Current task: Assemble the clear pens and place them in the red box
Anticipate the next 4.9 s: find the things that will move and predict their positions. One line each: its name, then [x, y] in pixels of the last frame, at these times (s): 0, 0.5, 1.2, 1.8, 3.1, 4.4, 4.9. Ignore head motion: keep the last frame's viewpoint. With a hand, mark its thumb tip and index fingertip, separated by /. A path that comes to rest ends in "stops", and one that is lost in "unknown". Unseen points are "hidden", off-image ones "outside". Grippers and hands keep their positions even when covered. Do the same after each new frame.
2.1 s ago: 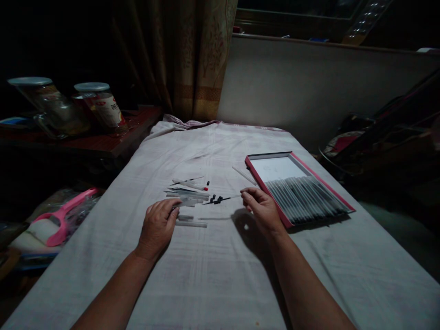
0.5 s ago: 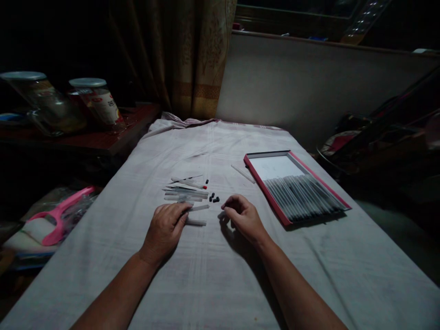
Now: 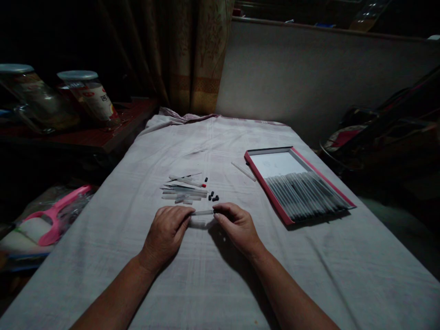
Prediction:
clear pen barrel: [198, 213] [201, 214] [205, 216] [204, 217] [204, 218] [223, 196] [224, 198]
left hand: [189, 218]/[194, 212] [189, 219]/[195, 213] [194, 222]/[199, 216] [193, 221]/[198, 216] [194, 221]/[198, 216] [190, 211]/[190, 208] [180, 202]/[179, 198]
right hand: [216, 215]/[212, 210] [217, 216]/[213, 217] [220, 216]/[217, 221] [220, 218]/[218, 222] [220, 218]/[217, 222] [249, 199]/[242, 207] [247, 200]/[243, 207]

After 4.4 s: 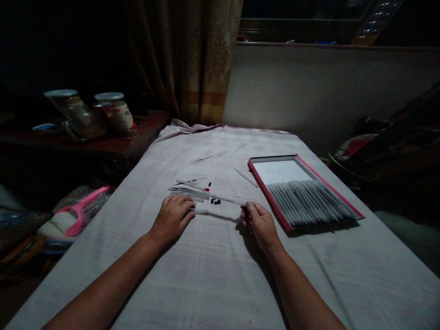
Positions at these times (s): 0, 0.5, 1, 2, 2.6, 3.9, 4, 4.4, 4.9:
clear pen barrel: [223, 199] [224, 200] [223, 208] [219, 220] [221, 223] hidden hidden hidden hidden
black ink refill: [194, 180] [194, 180] [194, 180] [194, 180] [194, 180] [194, 180] [194, 180] [194, 180] [209, 176]
clear pen cap: hidden hidden [183, 202] [206, 218] [210, 222] hidden hidden hidden hidden
left hand: [193, 212]/[194, 209] [184, 203]/[184, 200] [186, 204]/[186, 204] [205, 218]/[207, 221] [209, 222]/[211, 224] [207, 213]/[206, 219] [206, 212]/[204, 219] [183, 196]/[185, 200] [179, 190]/[181, 188]
right hand: [246, 202]/[241, 211] [245, 202]/[243, 211] [241, 209]/[241, 206] [231, 224]/[224, 227] [231, 225]/[225, 230] [281, 189]/[274, 185] [251, 191]/[244, 188] [204, 179]/[203, 176] [221, 180]/[219, 181]

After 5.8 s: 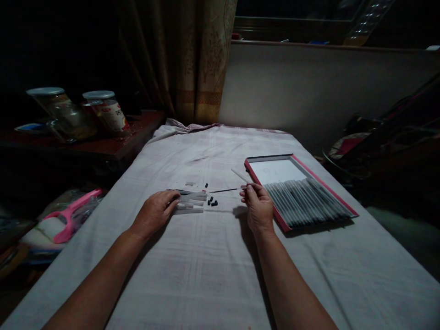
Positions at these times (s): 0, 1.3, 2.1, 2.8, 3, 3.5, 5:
clear pen barrel: hidden hidden [191, 209] [184, 215] [181, 214] [183, 213] [191, 210]
black ink refill: [225, 190] [221, 193] [199, 216] [184, 222] [187, 221] [219, 203] hidden
left hand: [178, 201]/[180, 198] [177, 207]/[180, 204] [184, 208]/[187, 205] [170, 211]/[173, 206] [171, 213]/[174, 208] [171, 212]/[174, 208] [180, 216]/[184, 212]
right hand: [247, 185]/[248, 186] [240, 188]/[240, 189] [218, 198]/[215, 192] [204, 218]/[202, 217] [210, 217]/[206, 217] [236, 205]/[239, 206] [217, 208]/[215, 202]

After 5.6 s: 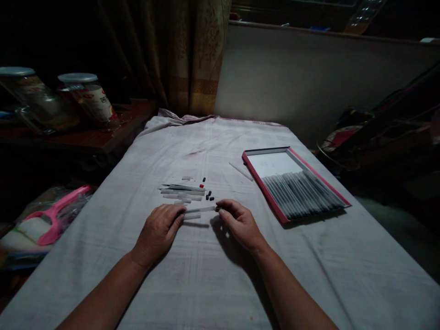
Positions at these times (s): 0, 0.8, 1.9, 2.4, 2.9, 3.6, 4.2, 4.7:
clear pen barrel: [197, 210] [199, 214] [200, 212] [200, 211] [200, 212] [201, 214] [200, 215] [205, 205]
left hand: [182, 216]/[185, 210] [186, 219]/[189, 214] [185, 218]/[187, 213] [186, 218]/[188, 213] [186, 218]/[188, 213] [186, 219]/[189, 214] [187, 218]/[190, 212] [177, 204]/[176, 203]
right hand: [218, 212]/[215, 206] [219, 212]/[214, 215] [221, 214]/[217, 214] [221, 214]/[217, 214] [222, 213]/[218, 216] [221, 213]/[221, 223] [213, 220]/[208, 217] [226, 211]/[219, 210]

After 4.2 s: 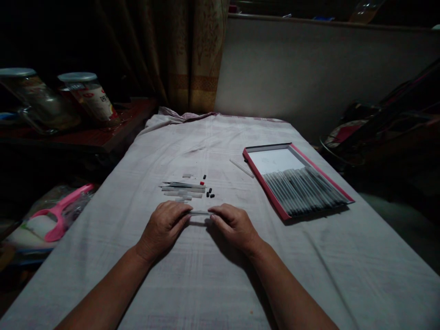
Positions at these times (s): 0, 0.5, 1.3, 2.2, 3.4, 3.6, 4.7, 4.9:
clear pen barrel: [200, 212] [205, 202] [204, 214] [258, 179] hidden hidden hidden hidden
clear pen barrel: [241, 168] [241, 168] [241, 168] [241, 168] [241, 168] [239, 166] [170, 187] [170, 187]
clear pen cap: [179, 200] [178, 200] [190, 211] hidden hidden hidden hidden hidden
left hand: [187, 215]/[190, 209] [177, 202]/[176, 200] [188, 214]/[192, 210] [185, 210]/[189, 197] [183, 210]/[184, 208] [183, 206]/[187, 203] [165, 200]/[168, 192] [161, 198]/[165, 190]
right hand: [213, 217]/[208, 214] [225, 208]/[219, 207] [217, 220]/[211, 221] [270, 189]/[268, 187] [246, 179]/[244, 172] [246, 177]/[245, 174] [205, 186]/[203, 185] [198, 183]/[198, 184]

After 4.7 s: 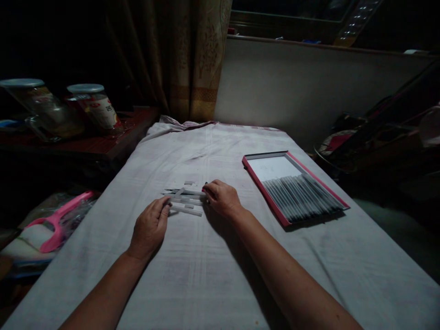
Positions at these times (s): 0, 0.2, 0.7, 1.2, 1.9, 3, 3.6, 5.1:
clear pen barrel: [180, 208] [179, 207] [178, 208] [179, 209] [177, 208] [184, 213] [192, 214] [198, 217]
black ink refill: [192, 192] [192, 192] [192, 192] [190, 193] [204, 199] hidden hidden hidden
black pen end plug: hidden hidden hidden hidden [219, 203] [219, 203] [214, 211] [210, 215]
left hand: [168, 207]/[172, 199] [165, 205]/[168, 197] [167, 204]/[169, 197] [168, 205]/[171, 198] [168, 207]/[172, 201] [176, 213]/[180, 205] [185, 220]/[190, 213] [188, 222]/[193, 215]
right hand: [207, 193]/[205, 192] [200, 190]/[200, 191] [198, 191]/[197, 192] [200, 193]/[201, 192] [227, 202]/[222, 203] [226, 199]/[221, 195] [216, 214]/[212, 213] [212, 220]/[209, 217]

